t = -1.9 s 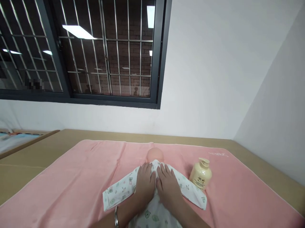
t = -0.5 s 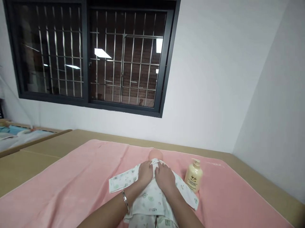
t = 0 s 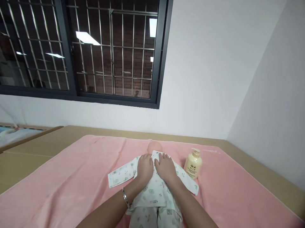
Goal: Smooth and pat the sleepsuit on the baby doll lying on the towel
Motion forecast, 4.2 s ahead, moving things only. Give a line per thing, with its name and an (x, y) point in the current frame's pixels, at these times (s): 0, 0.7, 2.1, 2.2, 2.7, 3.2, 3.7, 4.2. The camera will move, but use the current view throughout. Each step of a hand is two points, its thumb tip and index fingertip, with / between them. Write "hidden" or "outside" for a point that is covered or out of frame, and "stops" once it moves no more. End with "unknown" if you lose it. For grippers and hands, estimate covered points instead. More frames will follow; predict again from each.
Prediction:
left hand: (150, 157)/(153, 156) (150, 160)/(151, 154) (149, 157)/(150, 154) (149, 157)/(149, 154) (150, 159)/(153, 154) (152, 158)/(151, 153) (150, 164)/(150, 155) (149, 163)/(144, 151)
right hand: (157, 158)/(159, 154) (157, 159)/(158, 154) (157, 165)/(158, 158) (156, 166)/(157, 161) (157, 165)/(157, 158) (158, 165)/(158, 162) (158, 163)/(159, 152) (154, 165)/(154, 153)

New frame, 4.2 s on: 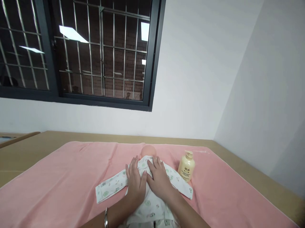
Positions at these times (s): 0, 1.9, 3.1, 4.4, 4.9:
baby doll in white patterned sleepsuit: (149, 195) (143, 182) (153, 174) (151, 195) (151, 192)
right hand: (148, 171)/(148, 158) (145, 191)/(144, 165) (146, 189)/(138, 176) (152, 168)/(155, 160) (153, 166)/(153, 159)

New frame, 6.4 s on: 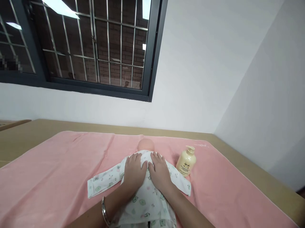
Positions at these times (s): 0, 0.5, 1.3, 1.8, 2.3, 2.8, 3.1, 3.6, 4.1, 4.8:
baby doll in white patterned sleepsuit: (146, 189) (139, 189) (145, 191) (146, 190) (142, 192) (143, 193) (151, 192) (148, 191) (142, 190) (147, 190)
left hand: (143, 160)/(142, 154) (142, 158)/(142, 155) (144, 162)/(144, 157) (143, 161)/(143, 154) (143, 160)/(143, 153) (142, 162)/(142, 155) (143, 166)/(145, 156) (143, 162)/(144, 155) (143, 159)/(143, 154) (144, 161)/(148, 155)

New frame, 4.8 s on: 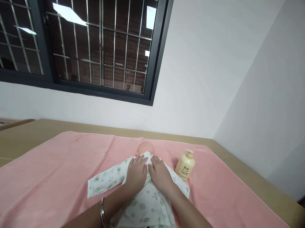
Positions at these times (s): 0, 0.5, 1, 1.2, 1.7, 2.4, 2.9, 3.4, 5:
left hand: (144, 164)/(148, 158) (145, 168)/(147, 159) (144, 166)/(145, 157) (144, 167)/(145, 158) (137, 167)/(132, 154) (141, 164)/(143, 159) (160, 154)/(162, 151) (174, 147)/(182, 150) unknown
right hand: (150, 165)/(149, 157) (151, 162)/(151, 155) (150, 165)/(151, 157) (151, 163)/(152, 155) (147, 168)/(146, 155) (147, 170)/(142, 162) (173, 152)/(172, 140) (186, 154)/(184, 153) unknown

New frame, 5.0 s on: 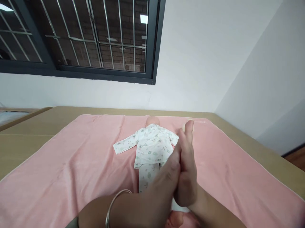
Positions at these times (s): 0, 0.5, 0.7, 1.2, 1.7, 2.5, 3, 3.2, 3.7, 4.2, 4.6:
right hand: (178, 176)/(185, 133) (136, 211)/(161, 159) unknown

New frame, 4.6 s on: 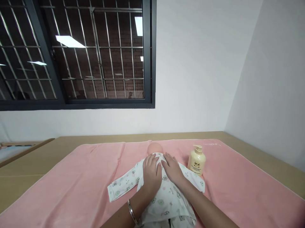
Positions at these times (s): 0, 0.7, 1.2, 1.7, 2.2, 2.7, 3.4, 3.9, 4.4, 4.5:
left hand: (157, 164)/(160, 159) (157, 167)/(159, 161) (156, 165)/(154, 159) (154, 164)/(155, 159) (155, 167)/(157, 161) (155, 168)/(153, 159) stops

